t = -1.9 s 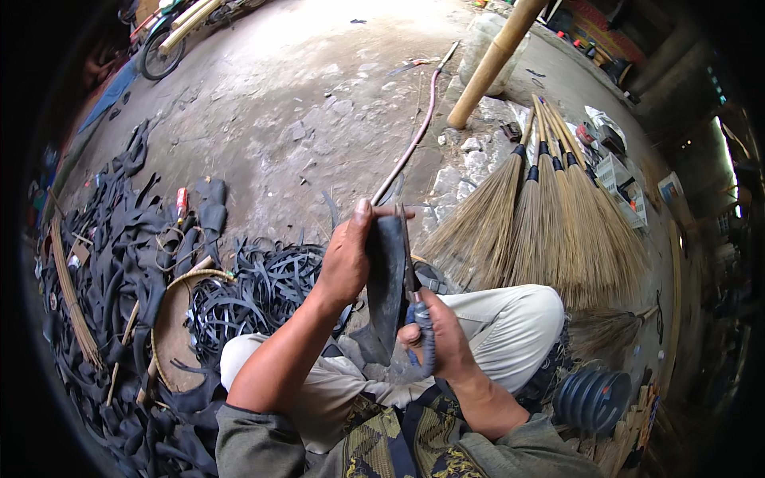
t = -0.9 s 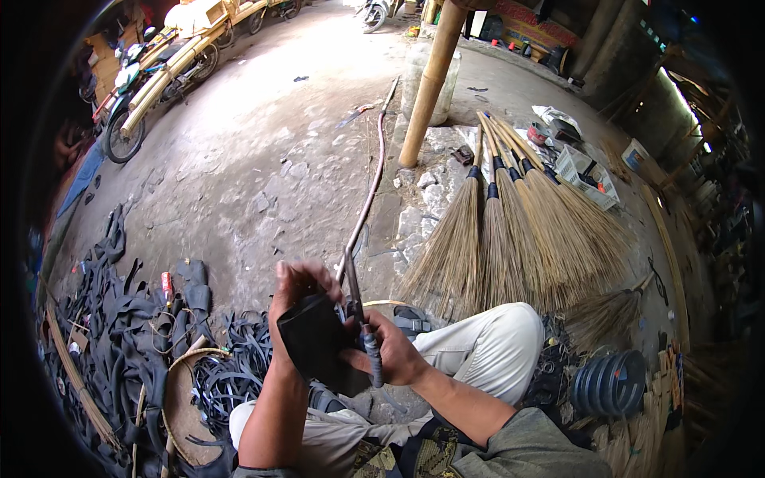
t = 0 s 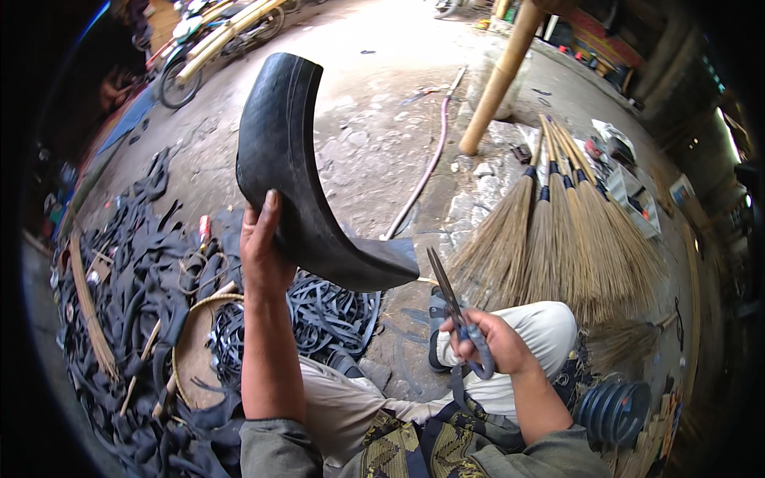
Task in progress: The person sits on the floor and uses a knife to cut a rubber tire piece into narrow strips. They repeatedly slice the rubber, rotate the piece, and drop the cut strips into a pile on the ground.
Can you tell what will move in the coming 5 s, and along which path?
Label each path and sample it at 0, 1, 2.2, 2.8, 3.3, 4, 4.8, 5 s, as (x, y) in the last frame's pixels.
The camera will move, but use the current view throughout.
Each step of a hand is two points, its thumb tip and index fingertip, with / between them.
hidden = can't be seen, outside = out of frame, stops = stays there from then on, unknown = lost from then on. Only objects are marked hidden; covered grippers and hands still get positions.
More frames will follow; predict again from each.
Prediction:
large scissors with wrapped handles: (459, 317) (450, 349) (425, 360) (425, 365) (410, 362) (404, 343) (398, 331) (402, 337)
black rubber inner tube piece: (293, 197) (270, 231) (304, 236) (291, 259) (294, 257) (323, 251) (333, 240) (323, 244)
black rubber inner tube half: hidden hidden hidden hidden (407, 332) (411, 304) (404, 280) (394, 281)
left hand: (265, 198)/(277, 182) (227, 191)/(251, 184) (260, 191)/(277, 187) (232, 183)/(239, 172) (238, 183)/(246, 173) (268, 188)/(277, 180) (281, 193)/(292, 181) (252, 186)/(269, 164)
right hand: (454, 341)/(444, 327) (460, 391)/(446, 360) (426, 397)/(411, 361) (415, 399)/(405, 365) (411, 400)/(397, 360) (399, 384)/(395, 351) (397, 362)/(387, 349) (394, 372)/(391, 357)

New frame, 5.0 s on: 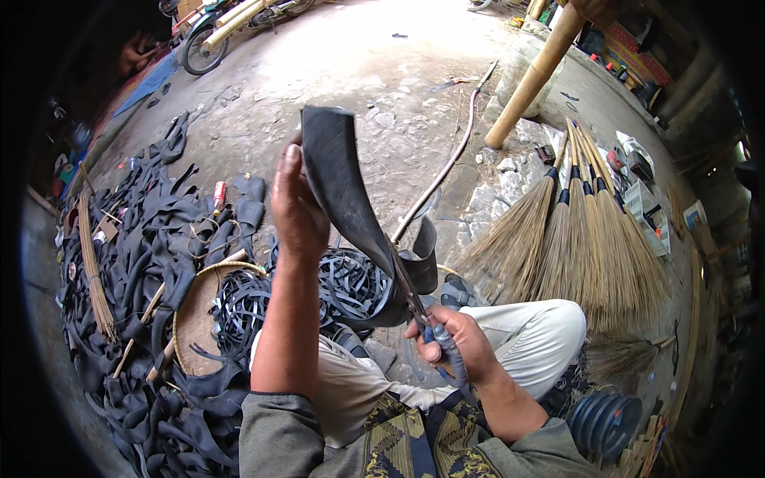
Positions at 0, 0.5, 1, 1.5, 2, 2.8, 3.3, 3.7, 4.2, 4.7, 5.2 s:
large scissors with wrapped handles: (423, 318) (415, 331) (416, 322) (421, 314) (428, 304) (443, 300) (498, 248) (435, 266) (459, 262) (446, 260) (500, 243)
black rubber inner tube piece: (353, 215) (356, 258) (371, 257) (385, 247) (396, 253) (408, 261) (417, 286) (416, 263) (418, 275) (423, 247) (452, 265)
black rubber inner tube half: (421, 261) (406, 294) (417, 284) (436, 277) (439, 267) (452, 278) hidden hidden hidden hidden (460, 314)
left hand: (285, 148)/(304, 129) (311, 145)/(337, 157) (328, 157)/(353, 173) (356, 167)/(377, 182) (365, 175)/(387, 189) (391, 192)/(410, 212) (415, 223)/(409, 235) (412, 207)/(404, 231) (405, 234)/(400, 227) (411, 236)/(408, 233) (435, 284)/(432, 269)
right hand: (412, 353)/(409, 338) (414, 374)/(404, 342) (419, 358)/(403, 336) (418, 354)/(405, 325) (415, 335)/(408, 321) (451, 325)/(418, 320) (479, 279)/(480, 269) (427, 293)/(441, 269) (444, 278)/(453, 270) (429, 276)/(455, 255) (477, 255)/(478, 253)

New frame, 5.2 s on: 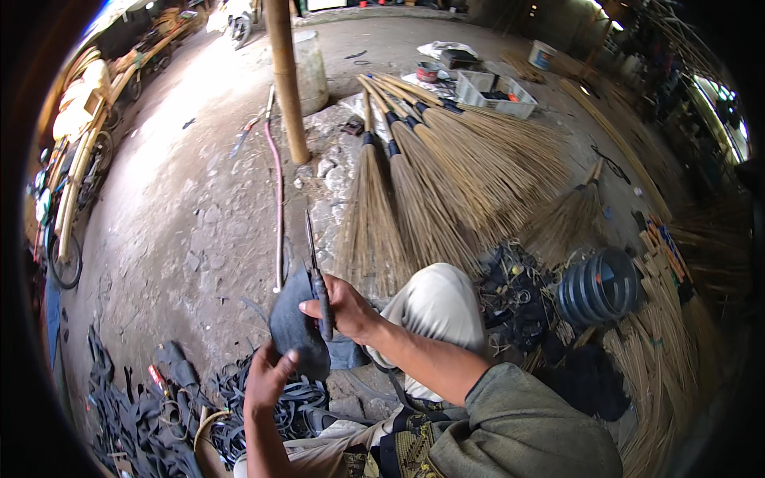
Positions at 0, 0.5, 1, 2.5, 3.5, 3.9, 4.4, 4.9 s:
large scissors with wrapped handles: (318, 277) (323, 277) (283, 319) (240, 305) (247, 323) (257, 312) (256, 328) (256, 338)
black rubber inner tube piece: (296, 329) (273, 333) (217, 336) (196, 339) (198, 334) (209, 336) stops
left hand: (295, 354)/(291, 339) (262, 364)/(260, 338) (192, 345)/(197, 333) (184, 332)/(190, 325) (204, 337)/(208, 330) (204, 332)/(208, 328) (205, 339)/(205, 328) (204, 334)/(211, 330)
right hand: (303, 307)/(309, 300) (307, 272)/(312, 278) (283, 337)/(294, 326) (245, 326)/(258, 317) (251, 349)/(266, 341) (258, 337)/(274, 332) (261, 352)/(273, 342) (263, 359)/(275, 348)

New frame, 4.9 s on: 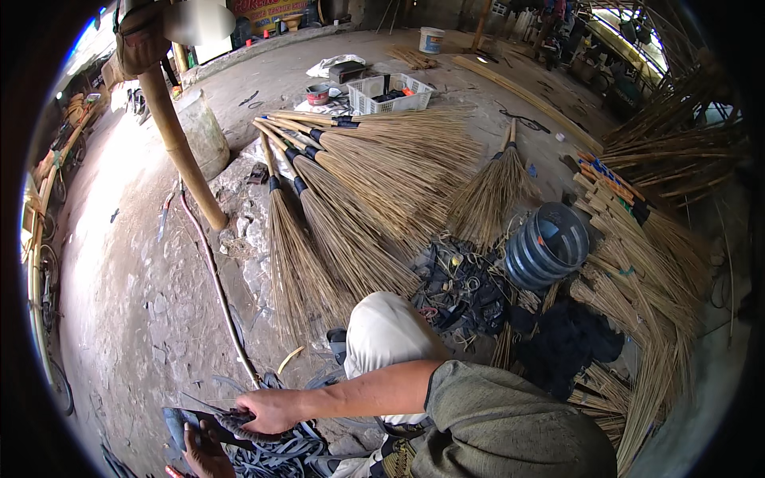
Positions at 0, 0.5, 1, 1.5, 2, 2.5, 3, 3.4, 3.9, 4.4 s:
large scissors with wrapped handles: (227, 417) (229, 418) (228, 420) (251, 415) (255, 414) (257, 412) (258, 412) (256, 411) (251, 409) (251, 405)
black rubber inner tube piece: (191, 427) (190, 429) (190, 427) (189, 429) (185, 422) (191, 417) (192, 419) (195, 416) (202, 413) (205, 411)
left hand: (186, 426)/(191, 421) (188, 427)/(191, 425) (186, 429)/(189, 422) (195, 425)/(193, 424) (197, 419)/(194, 416) (205, 415)/(203, 411) (204, 415)/(202, 411) (209, 414)/(207, 411) (217, 413)/(213, 408) (214, 414)/(213, 405)
right hand: (239, 434)/(247, 420) (238, 440)/(251, 423) (238, 440)/(254, 422) (255, 430)/(251, 421) (272, 428)/(268, 423) (267, 427)/(270, 421) (270, 428)/(271, 423) (272, 429)/(270, 422) (263, 431)/(267, 420) (262, 426)/(265, 419)

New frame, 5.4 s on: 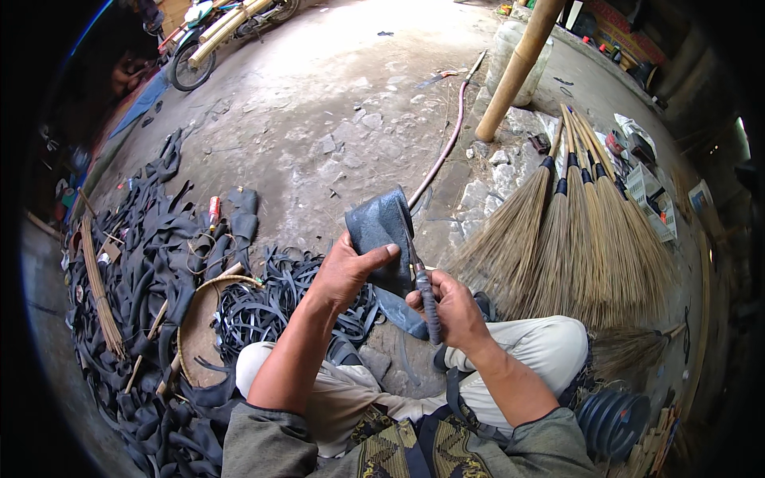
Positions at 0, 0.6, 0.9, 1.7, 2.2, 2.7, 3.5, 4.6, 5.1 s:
large scissors with wrapped handles: (420, 272) (420, 275) (421, 273) (407, 281) (407, 283) (405, 276) stops
black rubber inner tube piece: (380, 233) (382, 235) (381, 235) (365, 234) (365, 233) (370, 233) (358, 215) stops
left hand: (395, 246)/(391, 233) (388, 237)/(387, 225) (397, 248)/(389, 227) (375, 230)/(370, 216) (377, 233)/(367, 213) (373, 231)/(363, 207) (370, 232)/(357, 209) (380, 235)/(368, 207) (379, 235)/(369, 210)
right hand: (403, 297)/(412, 287) (403, 300)/(412, 291) (403, 295)/(410, 286) (398, 308)/(408, 299) (392, 308)/(411, 296) stops

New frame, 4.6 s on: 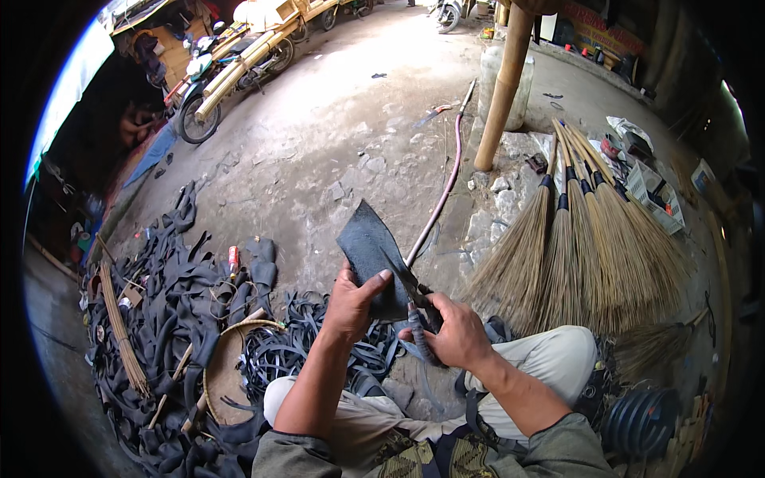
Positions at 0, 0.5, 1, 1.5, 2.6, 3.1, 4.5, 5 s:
large scissors with wrapped handles: (411, 308) (410, 308) (411, 306) (418, 298) (510, 251) (440, 284) (420, 317) (423, 314)
black rubber inner tube piece: (374, 255) (372, 256) (377, 266) (389, 274) (448, 302) (373, 271) (349, 255) (363, 258)
left hand: (387, 272)/(375, 249) (387, 272)/(377, 251) (389, 274)/(381, 254) (401, 284)/(396, 265) (430, 346)/(434, 336) (378, 273)/(375, 257) (364, 263)/(356, 255) (380, 271)/(373, 262)
right hand: (400, 335)/(425, 307) (399, 336)/(426, 311) (400, 334)/(428, 310) (405, 324)/(431, 303) (483, 260)/(487, 256) (435, 303)/(433, 300) (419, 330)/(413, 328) (415, 329)/(413, 327)

